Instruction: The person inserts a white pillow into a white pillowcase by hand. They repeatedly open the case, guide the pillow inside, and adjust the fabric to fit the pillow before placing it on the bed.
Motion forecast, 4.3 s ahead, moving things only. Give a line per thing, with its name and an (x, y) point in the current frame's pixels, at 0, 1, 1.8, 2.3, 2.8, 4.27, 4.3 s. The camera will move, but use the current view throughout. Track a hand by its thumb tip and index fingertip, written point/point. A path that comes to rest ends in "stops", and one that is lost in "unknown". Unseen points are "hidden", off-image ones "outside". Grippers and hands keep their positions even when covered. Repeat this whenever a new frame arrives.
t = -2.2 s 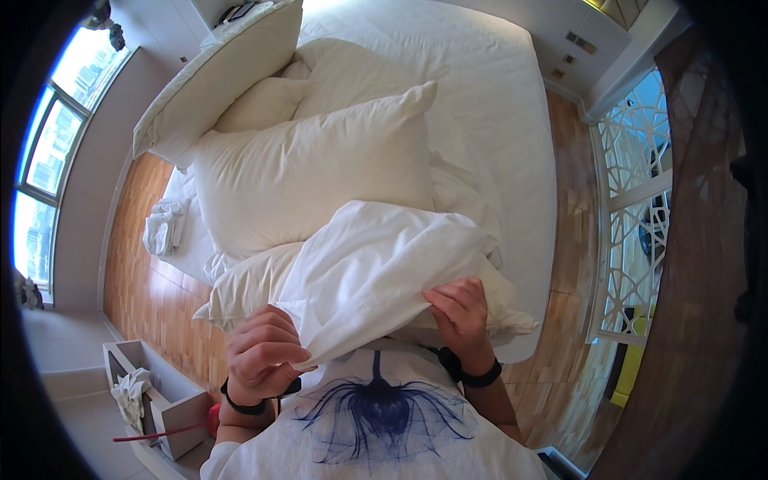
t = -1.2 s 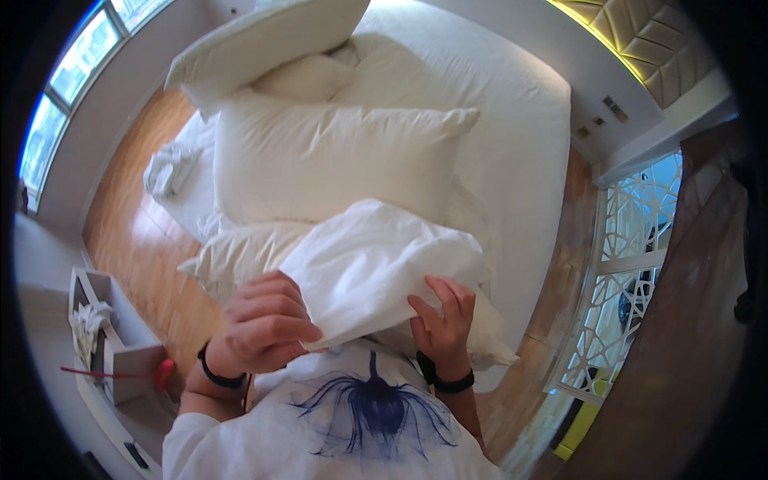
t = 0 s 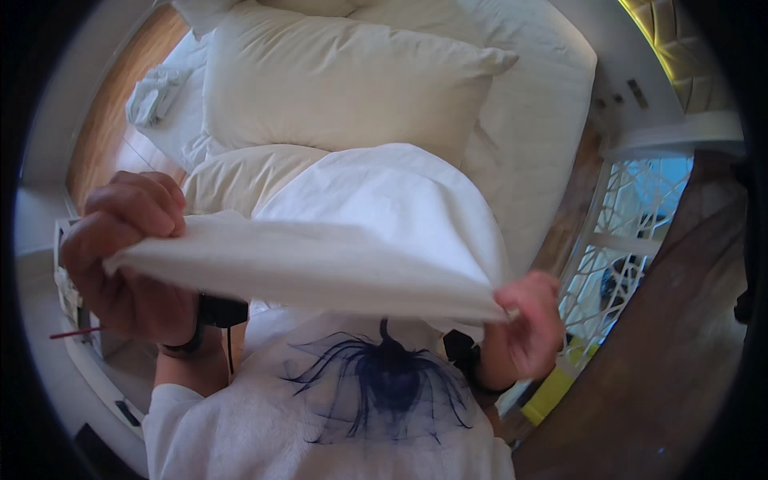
white pillowcase: (366, 240) (432, 227) (403, 234) (405, 235) (400, 240) (447, 246) (430, 242)
left hand: (149, 265)/(140, 241) (369, 254)/(388, 245) (309, 281)/(324, 268) (314, 279)/(327, 267) (305, 279)/(321, 265) (288, 210)/(303, 197) (284, 208)/(298, 198)
right hand: (482, 301)/(501, 292) (426, 304)/(449, 282) (486, 307)/(483, 302) (466, 293)/(472, 278) (466, 317)/(470, 307) (518, 349)/(525, 349) (495, 342)/(504, 341)

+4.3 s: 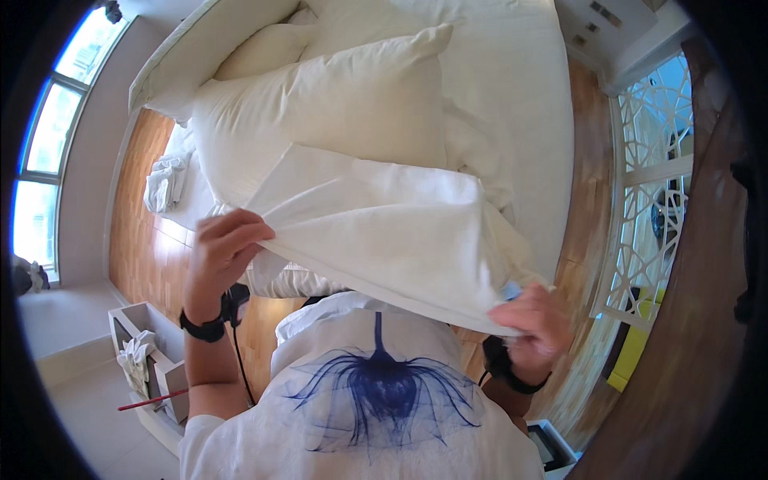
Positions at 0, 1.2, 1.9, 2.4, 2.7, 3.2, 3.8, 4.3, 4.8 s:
white pillowcase: (384, 234) (374, 241) (369, 236) (362, 235) (361, 228) (353, 237) (357, 249) (368, 259) (350, 252)
left hand: (262, 244)/(266, 232) (327, 334)/(344, 328) (300, 334)/(307, 333) (282, 335)/(283, 334) (271, 336)/(273, 334) (280, 331)/(284, 331) (296, 346)/(294, 338) (296, 358)/(289, 350) (247, 340)/(237, 323)
right hand: (496, 321)/(502, 317) (456, 263)/(455, 250) (475, 223)/(485, 205) (476, 197)/(476, 193) (494, 196)/(497, 194) (468, 251)/(460, 240) (492, 272)/(494, 261) (488, 259)/(473, 243) (484, 269)/(477, 260)

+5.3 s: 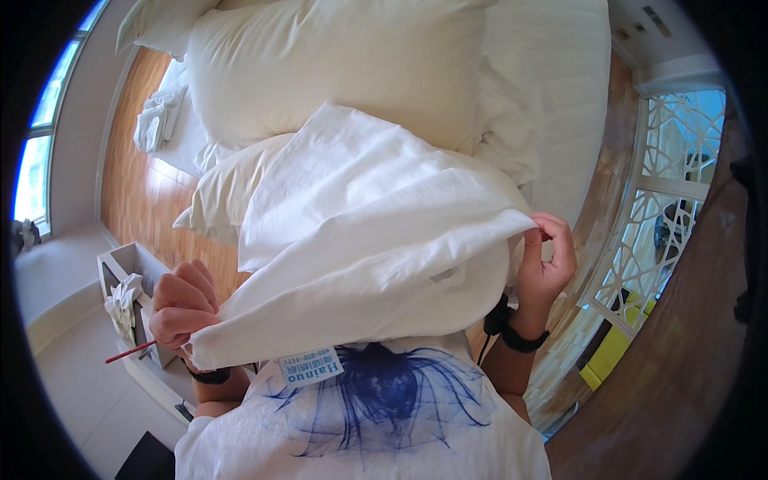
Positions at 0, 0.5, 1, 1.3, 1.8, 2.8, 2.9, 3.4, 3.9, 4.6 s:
white pillowcase: (366, 234) (375, 233) (381, 233) (383, 229) (389, 230) (497, 204) (480, 213) (452, 220) (420, 239) (440, 248)
left hand: (229, 350)/(218, 319) (219, 308)/(203, 305) (230, 296)/(216, 296) (232, 298)/(216, 293) (228, 281)/(210, 289) (102, 91)/(93, 111) (164, 120)/(149, 130) (248, 179)/(246, 168) (201, 186)/(201, 170) (151, 176)/(140, 177)
right hand: (524, 225)/(533, 219) (532, 232)/(531, 230) (509, 264)/(514, 258) (504, 262)/(501, 253) (508, 287)/(507, 273) (616, 273)/(621, 268) (597, 271)/(604, 263) (510, 298)/(532, 274) (517, 331)/(529, 332) (549, 343)/(565, 349)

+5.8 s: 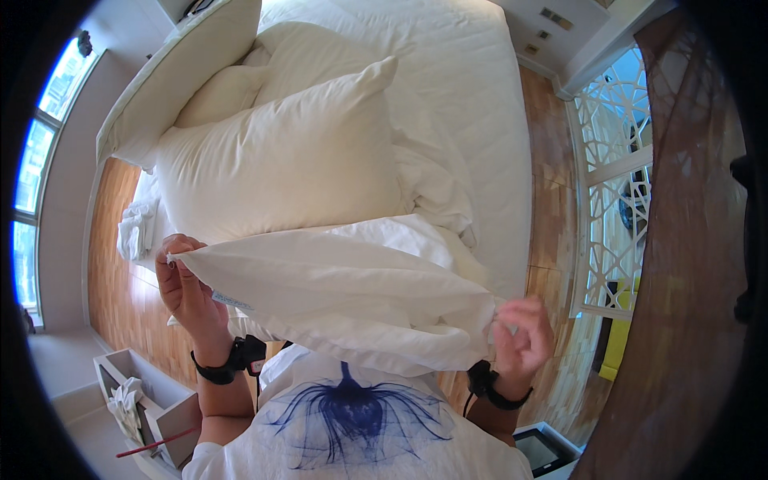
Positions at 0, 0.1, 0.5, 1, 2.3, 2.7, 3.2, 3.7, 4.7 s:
white pillowcase: (354, 288) (354, 289) (348, 292) (373, 303) (379, 304) (373, 301) (354, 300) (352, 298) (342, 311)
left hand: (181, 255)/(187, 249) (181, 254)/(188, 248) (178, 265)/(184, 261) (323, 346)/(300, 316) (348, 349)/(351, 339) (267, 283)/(239, 259) (198, 273)/(201, 273) (200, 288)/(206, 264) (157, 291)/(162, 274)
right hand: (484, 323)/(506, 308) (460, 355)/(467, 328) (462, 342)/(456, 331) (465, 352)/(470, 355) (474, 353)/(493, 333) (490, 326)/(495, 320) (438, 346)/(441, 331) (437, 360)/(439, 348) (472, 386)/(469, 383)

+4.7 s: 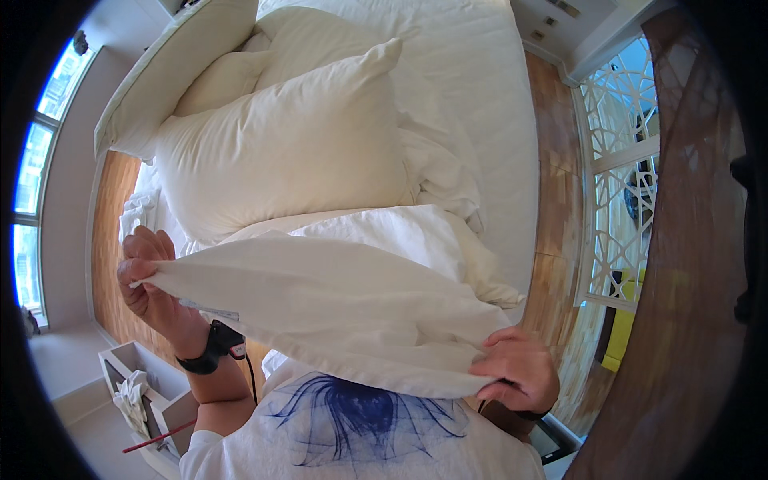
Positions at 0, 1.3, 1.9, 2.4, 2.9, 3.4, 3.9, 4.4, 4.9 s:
white pillowcase: (348, 300) (362, 290) (362, 288) (359, 281) (358, 281) (352, 283) (360, 291) (341, 282) (347, 289)
left hand: (154, 284)/(159, 266) (166, 283)/(166, 275) (173, 292)/(175, 285) (169, 267)/(169, 266) (170, 267)/(169, 264) (172, 271)/(171, 266) (163, 274)/(164, 269) (176, 279)/(178, 275) (161, 266)/(163, 262)
right hand: (481, 377)/(478, 373) (482, 344)/(484, 324) (506, 294)/(509, 291) (482, 315)/(491, 299) (475, 333)/(484, 311) (457, 330)/(471, 325) (518, 319)/(525, 337) (460, 339)/(462, 329) (480, 314)/(494, 298)

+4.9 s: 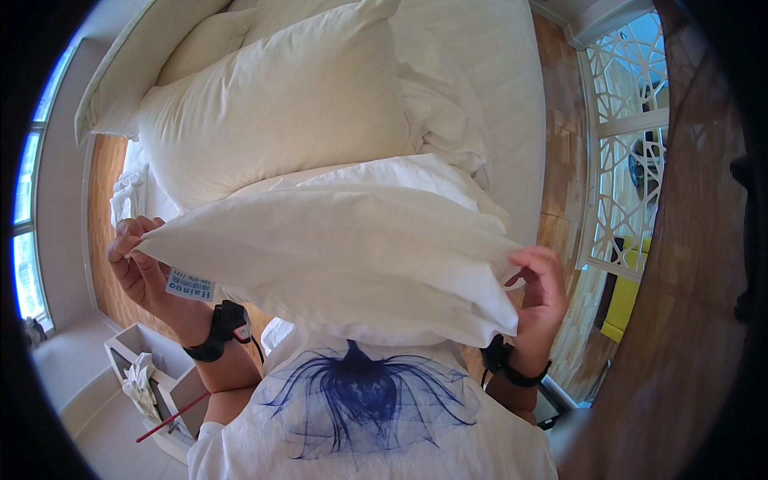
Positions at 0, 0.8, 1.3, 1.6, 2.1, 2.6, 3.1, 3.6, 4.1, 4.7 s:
white pillowcase: (348, 256) (374, 244) (389, 222) (402, 222) (402, 222) (400, 222) (398, 224) (393, 223) (400, 216) (394, 208)
left hand: (139, 248)/(142, 243) (168, 226)/(164, 222) (376, 363)/(355, 281) (378, 282)/(371, 271) (339, 275)/(327, 272) (359, 284)/(348, 276) (351, 272)/(373, 243) (415, 321)/(409, 254) (409, 292)/(403, 266) (388, 239)/(373, 209)
right hand: (495, 279)/(512, 263) (546, 258)/(540, 254) (532, 249)/(520, 249) (550, 257)/(536, 255) (536, 259)/(554, 252) (472, 252)/(475, 247) (494, 235)/(501, 231) (522, 268)/(513, 263) (513, 245)/(518, 233) (464, 251)/(470, 239)

